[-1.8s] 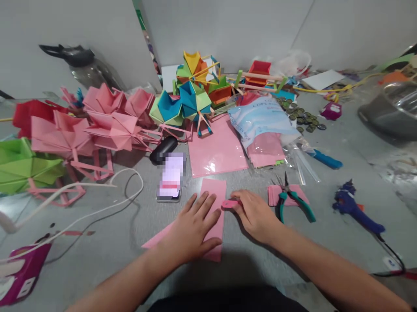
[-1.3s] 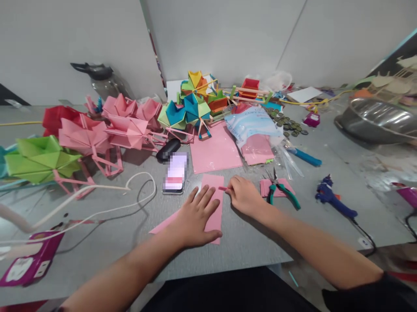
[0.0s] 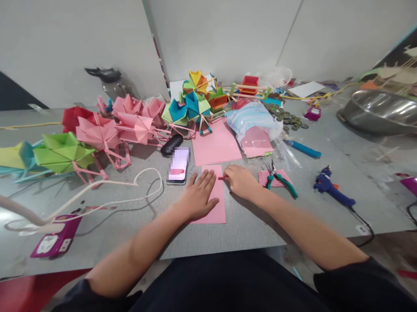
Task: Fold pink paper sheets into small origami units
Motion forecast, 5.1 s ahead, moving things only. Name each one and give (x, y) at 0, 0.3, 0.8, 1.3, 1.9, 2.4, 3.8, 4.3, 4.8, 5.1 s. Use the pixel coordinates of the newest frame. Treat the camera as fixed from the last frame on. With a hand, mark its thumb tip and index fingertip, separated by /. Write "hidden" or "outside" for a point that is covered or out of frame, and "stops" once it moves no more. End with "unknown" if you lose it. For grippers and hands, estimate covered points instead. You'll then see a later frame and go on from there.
small flat pink creasing tool: (223, 179) (225, 189) (227, 210) (230, 228) (229, 210) (225, 186) (226, 215) (249, 186) (238, 170) (238, 171)
left hand: (217, 198)/(216, 176) (215, 196)/(216, 176) (214, 196)/(216, 176) (219, 200)/(217, 175) (223, 218)/(216, 176) (223, 218)/(217, 176) (215, 197)/(216, 176) (205, 189)/(212, 176) (198, 188)/(205, 181) (196, 193)/(207, 183)
right hand: (226, 177)/(224, 180) (229, 187)/(228, 192) (229, 208)/(229, 215) (233, 226)/(234, 234) (229, 210)/(233, 217) (226, 186)/(229, 192) (228, 211)/(225, 217) (245, 182)/(245, 189) (242, 178)/(234, 173) (234, 185)/(225, 173)

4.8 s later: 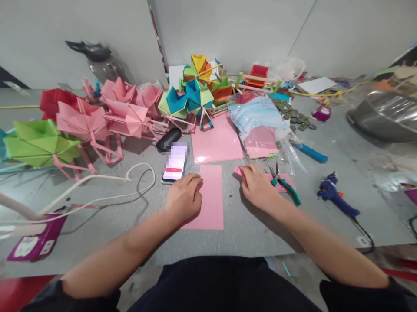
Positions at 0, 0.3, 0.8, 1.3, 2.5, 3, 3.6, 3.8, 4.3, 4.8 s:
pink paper sheet: (207, 201) (207, 201) (207, 205) (206, 208) (217, 222) (216, 228) (214, 231) stops
left hand: (195, 191)/(204, 183) (194, 196)/(205, 186) (195, 200)/(209, 185) (200, 203)/(197, 180) (205, 209)/(213, 195) (208, 209)/(219, 196) (209, 209)/(219, 196) (211, 214)/(220, 196) (210, 216)/(219, 206) (210, 222)/(218, 204)
right hand: (243, 181)/(235, 175) (234, 188)/(226, 175) (215, 217)/(207, 199) (216, 213)/(204, 206) (231, 190)/(227, 172) (232, 181)/(230, 181) (235, 183)/(233, 186) (236, 184)/(234, 185) (233, 186)/(231, 184) (235, 189)/(233, 193)

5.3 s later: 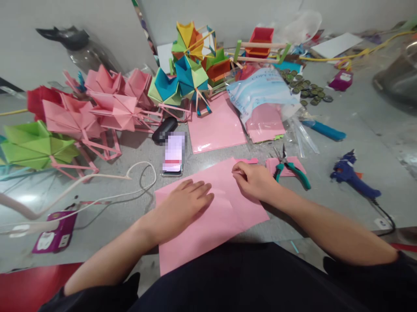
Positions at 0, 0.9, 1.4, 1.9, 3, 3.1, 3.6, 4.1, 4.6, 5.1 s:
pink paper sheet: (208, 214) (209, 208) (208, 208) (207, 208) (208, 207) (208, 208) (208, 206) (209, 206) (195, 209) (195, 208)
left hand: (199, 204)/(212, 198) (221, 210)/(219, 185) (220, 208)/(220, 182) (220, 209)/(220, 185) (221, 210)/(223, 195) (221, 209)/(223, 195) (228, 226)/(225, 203) (227, 225)/(227, 214) (232, 244)/(228, 219) (231, 238)/(233, 228)
right hand: (235, 174)/(232, 174) (236, 174)/(232, 174) (238, 175)/(234, 175) (239, 179)/(236, 175) (244, 187)/(240, 184) (244, 188)/(239, 186) (247, 193)/(242, 187) (248, 198)/(246, 190) (249, 205)/(247, 196) (250, 210)/(250, 200)

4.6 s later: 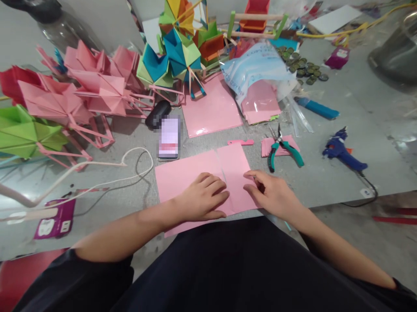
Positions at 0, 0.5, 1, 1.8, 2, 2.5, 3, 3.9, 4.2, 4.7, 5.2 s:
pink paper sheet: (193, 191) (193, 189) (193, 192) (192, 192) (196, 190) (200, 191) (200, 201) (220, 132) (219, 143) (216, 143) (219, 148)
narrow pink paper strip: (237, 178) (240, 178) (266, 157) (263, 105) (258, 104) hidden hidden hidden hidden hidden hidden
left hand: (230, 218)/(226, 198) (229, 214)/(231, 205) (227, 222)/(230, 210) (224, 223)/(229, 210) (224, 223)/(232, 211) (176, 228)/(187, 203) (164, 229)/(172, 227) (193, 155)/(184, 140) (195, 160)/(194, 160) (192, 154)/(185, 156) (197, 154)/(184, 146)
right hand: (246, 184)/(243, 177) (246, 189)/(246, 180) (269, 181)/(261, 177) (277, 111)/(267, 113) (271, 103)/(261, 94) (260, 179)/(248, 173) (239, 199)/(224, 187) (256, 150)/(250, 137) (248, 157)/(241, 148) (241, 150)/(246, 151) (242, 144)/(241, 142)

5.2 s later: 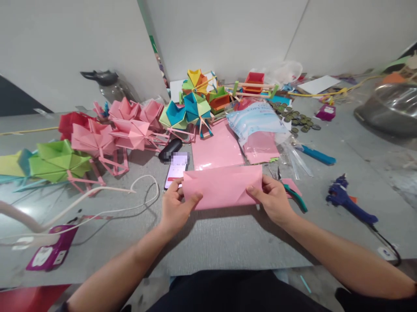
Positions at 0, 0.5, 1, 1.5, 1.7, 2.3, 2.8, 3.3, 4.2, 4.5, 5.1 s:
pink paper sheet: (222, 187) (213, 216) (199, 246) (204, 240) (204, 240) (204, 241) (205, 244) (224, 225) (219, 209) (216, 209) (220, 203)
left hand: (202, 193)/(191, 182) (197, 206)/(203, 195) (213, 230)/(202, 235) (216, 227)/(208, 233) (216, 228)/(209, 234) (214, 228)/(205, 233) (214, 230)/(203, 237) (216, 227)/(212, 232) (210, 216)/(205, 216) (209, 215)/(204, 216) (209, 210)/(204, 212)
right hand: (244, 186)/(244, 183) (235, 199)/(241, 204) (215, 212)/(223, 217) (219, 208)/(229, 215) (219, 208)/(228, 215) (219, 209)/(229, 216) (221, 208)/(223, 214) (233, 191)/(236, 197) (236, 187)/(243, 194) (236, 184)/(247, 195) (248, 182)/(248, 189)

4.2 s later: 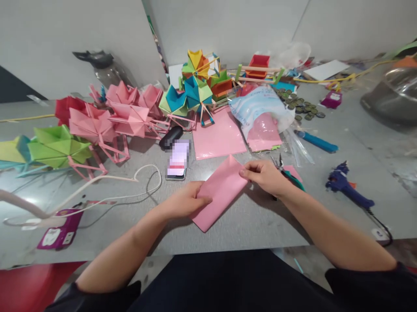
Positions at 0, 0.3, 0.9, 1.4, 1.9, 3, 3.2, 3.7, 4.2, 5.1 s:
pink paper sheet: (220, 193) (218, 193) (222, 187) (231, 194) (231, 208) (229, 193) (227, 193) (224, 185) (225, 180) (222, 164)
left hand: (212, 199)/(206, 200) (211, 199)/(205, 200) (211, 194)/(206, 196) (224, 191)/(218, 195) (227, 185)/(232, 185) (224, 175)/(223, 182) (222, 174)/(221, 181) (219, 172)/(219, 174) (221, 171)/(220, 177) (218, 170)/(216, 173)
right hand: (237, 172)/(245, 179) (237, 170)/(249, 181) (251, 165)/(249, 173) (263, 179)/(257, 185) (253, 184)/(249, 191) (251, 164)/(252, 184) (245, 165)/(247, 183) (239, 168)/(245, 183) (240, 166)/(245, 183) (236, 166)/(241, 183)

